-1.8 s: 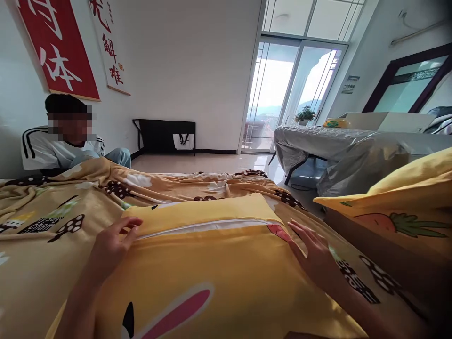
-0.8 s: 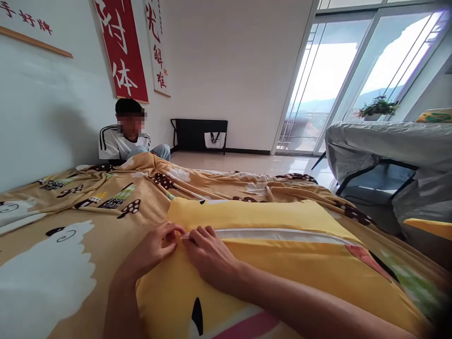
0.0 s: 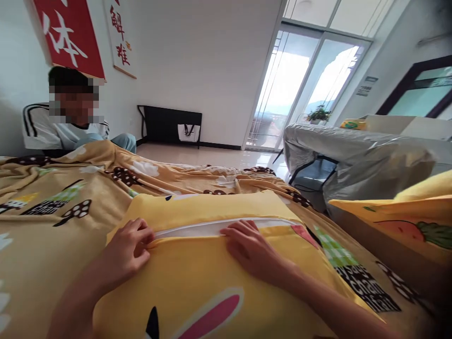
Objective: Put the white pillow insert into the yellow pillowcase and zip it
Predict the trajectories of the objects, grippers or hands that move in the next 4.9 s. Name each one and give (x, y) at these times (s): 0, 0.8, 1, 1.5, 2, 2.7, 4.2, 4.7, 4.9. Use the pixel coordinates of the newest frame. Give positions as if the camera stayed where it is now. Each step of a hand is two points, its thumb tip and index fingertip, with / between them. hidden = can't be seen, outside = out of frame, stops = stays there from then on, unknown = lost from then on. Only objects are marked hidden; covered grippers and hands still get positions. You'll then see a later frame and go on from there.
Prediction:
yellow bunny pillowcase with white pillow inside: (219, 264) (232, 242) (234, 237) (249, 237) (249, 235) (242, 234) (240, 239) (237, 253) (241, 256)
left hand: (146, 250)/(146, 252) (236, 247)/(238, 246) (275, 246)/(277, 243) (307, 252)/(305, 241) (302, 257)/(307, 252) (289, 248)/(300, 239) unknown
right hand: (230, 244)/(219, 237) (305, 229)/(297, 223) (307, 231)/(303, 228) (305, 230)/(305, 230) (300, 236)/(301, 240) (302, 236)/(308, 242) (305, 233)/(304, 237) (255, 250)/(242, 248) (188, 258)/(183, 262)

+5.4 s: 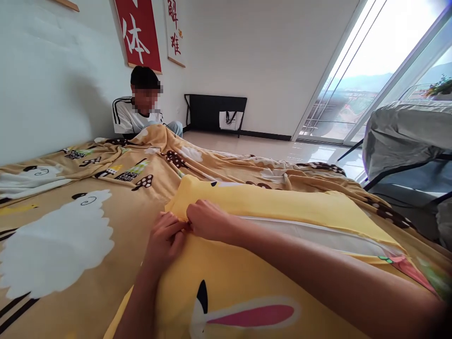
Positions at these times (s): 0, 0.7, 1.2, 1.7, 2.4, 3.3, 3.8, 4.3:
yellow bunny pillowcase with white pillow inside: (282, 264) (285, 264) (286, 266) (281, 269) (281, 267) (297, 285) (316, 286) (325, 285)
left hand: (180, 227)/(189, 232) (182, 223)/(186, 218) (183, 223)/(185, 221) (203, 234)/(210, 224) (199, 245)/(200, 250) unknown

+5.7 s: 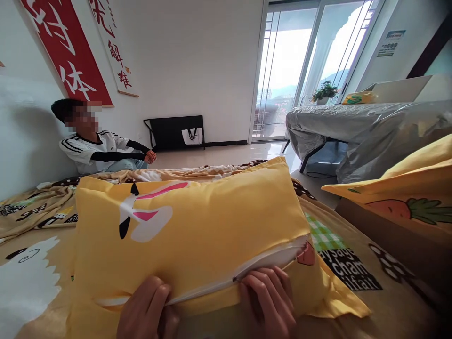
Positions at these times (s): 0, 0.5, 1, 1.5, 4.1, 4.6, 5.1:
yellow bunny pillowcase with white pillow inside: (194, 245) (187, 243) (197, 236) (201, 232) (199, 240) stops
right hand: (248, 280)/(243, 286) (280, 270)/(277, 273) (283, 277)/(278, 282) (293, 291)/(280, 285) (337, 270)/(341, 288) (329, 279)/(332, 295) (331, 277)/(327, 264)

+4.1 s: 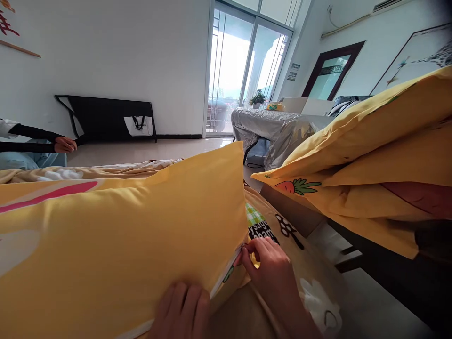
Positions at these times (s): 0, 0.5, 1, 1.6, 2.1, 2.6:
yellow bunny pillowcase with white pillow inside: (117, 254) (120, 254) (115, 253) (144, 271) (150, 277) (127, 259)
right hand: (249, 244)/(251, 258) (246, 252)/(246, 265) (244, 252)/(243, 241) (217, 219)/(219, 228) (218, 216)/(221, 224) (211, 193)/(214, 197)

